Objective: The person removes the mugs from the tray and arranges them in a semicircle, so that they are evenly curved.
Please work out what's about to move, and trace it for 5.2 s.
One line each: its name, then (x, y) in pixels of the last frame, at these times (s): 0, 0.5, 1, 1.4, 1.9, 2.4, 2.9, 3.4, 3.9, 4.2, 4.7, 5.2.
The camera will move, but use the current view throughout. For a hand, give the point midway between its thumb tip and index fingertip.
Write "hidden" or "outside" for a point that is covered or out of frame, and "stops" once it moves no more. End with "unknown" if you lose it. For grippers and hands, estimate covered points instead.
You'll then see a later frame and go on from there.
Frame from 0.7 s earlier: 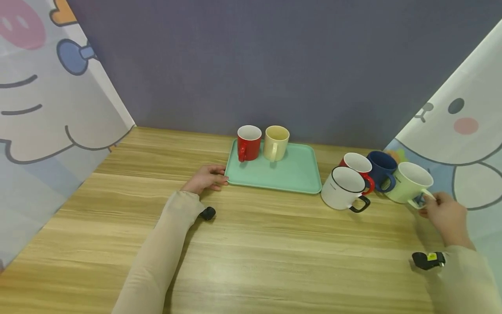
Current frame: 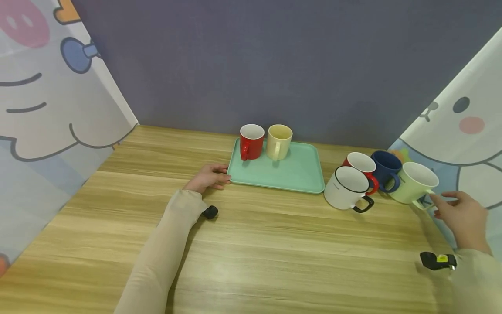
pale yellow mug: (279, 141) (279, 141) (279, 141) (279, 141) (279, 141) (279, 141) (279, 141) (280, 141) (281, 144) (284, 145) (289, 139) (304, 136)
right hand: (451, 198) (433, 179) (387, 163) (344, 154) (301, 157) (283, 153) (274, 153) (278, 154) (289, 154) (293, 154) (302, 149) (321, 147)

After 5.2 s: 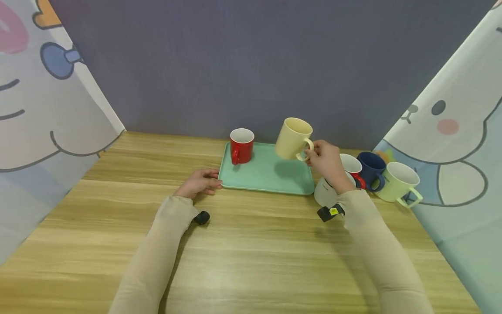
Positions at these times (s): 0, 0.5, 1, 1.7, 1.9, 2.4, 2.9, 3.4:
pale yellow mug: (293, 139) (319, 136) (348, 142) (386, 158) (394, 162) (407, 176) (416, 196) (410, 204)
right hand: (310, 149) (338, 150) (369, 158) (410, 179) (420, 184) (435, 200) (445, 219) (442, 227)

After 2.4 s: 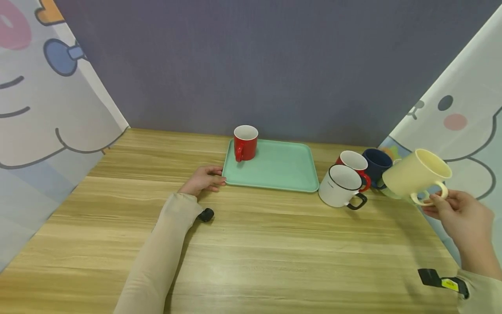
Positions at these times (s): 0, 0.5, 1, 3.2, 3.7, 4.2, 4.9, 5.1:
pale yellow mug: (416, 174) (424, 194) (418, 202) (423, 208) stops
right hand: (442, 198) (452, 217) (449, 224) unknown

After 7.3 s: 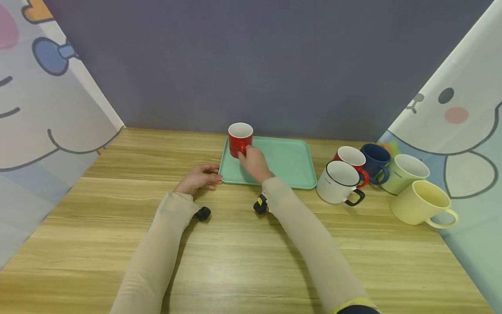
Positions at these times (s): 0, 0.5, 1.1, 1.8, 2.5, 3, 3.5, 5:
tall red mug with white inside: (240, 140) (243, 144) (246, 148) (254, 152) (267, 165) (292, 172) (329, 167) (437, 198)
right hand: (240, 155) (253, 157) (258, 160) (268, 167) (287, 182) (315, 190) (356, 191) (468, 226)

